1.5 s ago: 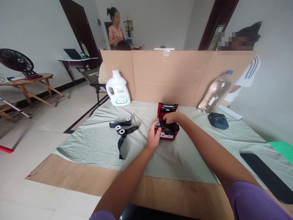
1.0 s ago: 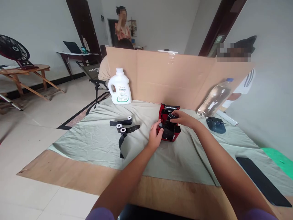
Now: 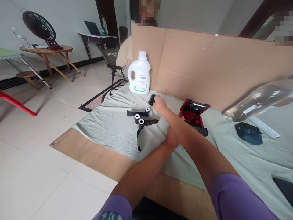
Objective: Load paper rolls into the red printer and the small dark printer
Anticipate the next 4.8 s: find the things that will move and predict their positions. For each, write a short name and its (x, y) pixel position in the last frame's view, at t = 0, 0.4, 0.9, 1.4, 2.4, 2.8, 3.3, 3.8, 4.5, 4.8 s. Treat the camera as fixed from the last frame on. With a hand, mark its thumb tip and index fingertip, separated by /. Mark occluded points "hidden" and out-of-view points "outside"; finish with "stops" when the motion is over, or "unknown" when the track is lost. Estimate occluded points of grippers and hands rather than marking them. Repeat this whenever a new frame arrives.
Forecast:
red printer with black lid: (194, 120) (192, 122) (192, 122) (192, 123) (196, 126) (199, 122) (195, 121) (198, 121) (195, 123) (195, 122)
black paper roll with white core: (152, 100) (150, 105) (155, 107) stops
black paper roll with white core: (141, 123) (141, 123) (141, 123) (143, 125) (219, 106) (201, 122) (192, 121) (195, 123) hidden hidden
left hand: (184, 126)/(185, 118) (186, 127)/(186, 119) (187, 128)/(186, 119) (186, 128)/(187, 119) (187, 131)/(182, 118) (196, 140)/(201, 132) (188, 136)/(196, 132) (189, 134)/(198, 131) (190, 136)/(200, 133) (191, 137)/(201, 134)
right hand: (154, 105)/(156, 100) (152, 106)/(153, 101) (140, 116)/(139, 119) (145, 125)/(145, 125) (223, 109)/(215, 109) (202, 120)/(198, 119) (194, 121)/(190, 118) (206, 110)/(207, 111) (205, 122)/(203, 114) (204, 124)/(201, 115)

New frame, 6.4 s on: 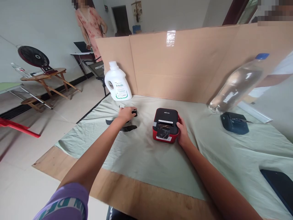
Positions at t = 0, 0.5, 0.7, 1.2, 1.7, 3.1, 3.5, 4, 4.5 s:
red printer with black lid: (166, 125) (166, 125) (166, 125) (167, 124) (128, 92) (118, 104) stops
small dark printer: (234, 123) (234, 123) (234, 123) (234, 123) (234, 123) (234, 123) (234, 121) (171, 117) (167, 119)
black paper roll with white core: (134, 112) (133, 115) (133, 120) stops
left hand: (135, 114)/(136, 110) (133, 117)/(136, 113) (132, 121)/(136, 119) (158, 121)/(160, 117) (119, 89)/(123, 85) (142, 144)/(151, 140) (176, 165)/(185, 152) (177, 172)/(185, 158) (174, 171)/(184, 156)
right hand: (177, 122)/(176, 113) (177, 122)/(176, 113) (177, 122)/(176, 114) (171, 137)/(175, 120) (125, 103)/(130, 85) (219, 129)/(233, 129) (225, 125)/(245, 125) (166, 122)/(177, 119) (160, 124)/(171, 123)

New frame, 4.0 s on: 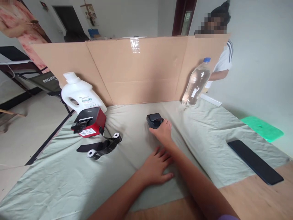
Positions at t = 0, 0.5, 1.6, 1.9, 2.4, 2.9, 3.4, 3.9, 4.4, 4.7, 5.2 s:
black paper roll with white core: (92, 155) (92, 155) (92, 155) (92, 155) (92, 155) (92, 155) (92, 155) (92, 155) (92, 155) (92, 155) (99, 151)
loose curled black paper roll: hidden hidden hidden hidden hidden (153, 123) (154, 123) (150, 119) (83, 170) (84, 174) (84, 174)
left hand: (175, 177)/(177, 158) (173, 177)/(177, 157) (146, 124)/(145, 120) (146, 124)/(145, 121) (147, 124)/(147, 120) (147, 111)/(147, 113) (153, 124)/(154, 122) (147, 122)/(147, 116) (87, 170)/(80, 168) (77, 165)/(68, 158) (103, 153)/(100, 146)
right hand: (152, 127)/(161, 122) (146, 131)/(157, 127) (153, 136)/(159, 121) stops

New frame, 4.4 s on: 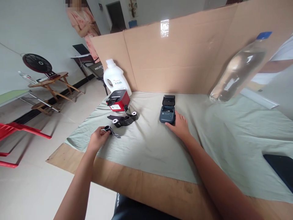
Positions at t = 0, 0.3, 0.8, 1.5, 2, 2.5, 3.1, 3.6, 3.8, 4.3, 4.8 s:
black paper roll with white core: (116, 123) (116, 123) (120, 120) (169, 105) (169, 109) (167, 112) (168, 112) (167, 110) (167, 110) hidden hidden
left hand: (111, 131)/(108, 129) (106, 126)/(102, 120) (122, 122)/(121, 117) (168, 106)/(171, 103) (169, 109)/(171, 108) (168, 109)/(169, 109) (163, 112)/(169, 108) (165, 120)/(170, 117) (165, 121)/(169, 119) (165, 123)/(169, 121) (164, 121)/(168, 115)
right hand: (167, 122)/(174, 110) (167, 122)/(174, 110) (167, 122)/(174, 111) (167, 123)/(175, 111) (167, 123)/(174, 111) (167, 123)/(174, 111) (168, 123)/(174, 111) (177, 111)/(178, 104) (175, 99)/(176, 96) (171, 108)/(172, 104) (170, 109)/(170, 103)

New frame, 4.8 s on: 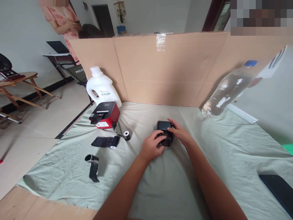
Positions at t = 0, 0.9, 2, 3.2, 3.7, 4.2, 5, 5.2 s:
small dark printer: (164, 133) (164, 133) (210, 128) (231, 129) (228, 131) (222, 127) (230, 132) (226, 129)
left hand: (162, 143)/(166, 136) (154, 138)/(159, 127) (207, 133)/(204, 123) (164, 140)/(166, 132) (154, 150)/(157, 144) (156, 152)/(159, 146) (150, 149)/(156, 143) (107, 127)/(110, 118)
right hand: (167, 128)/(166, 119) (168, 127)/(168, 119) (232, 126)/(215, 124) (226, 123)/(220, 117) (199, 133)/(196, 126) (226, 129)/(221, 124) (201, 124)/(215, 112) (156, 123)/(160, 112)

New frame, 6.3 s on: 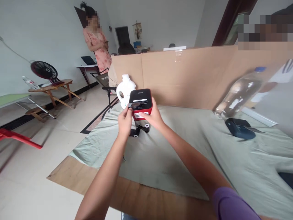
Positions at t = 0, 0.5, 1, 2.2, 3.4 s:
red printer with black lid: (141, 103) (177, 124) (175, 125) (176, 126) (177, 125)
left hand: (131, 109)/(131, 104) (170, 127)/(169, 122) (169, 129)/(168, 122) (168, 127)/(168, 127) (167, 129)/(169, 123)
right hand: (139, 114)/(150, 96) (178, 133)/(187, 119) (176, 134)/(187, 121) (176, 134)/(188, 121) (175, 124)/(176, 124)

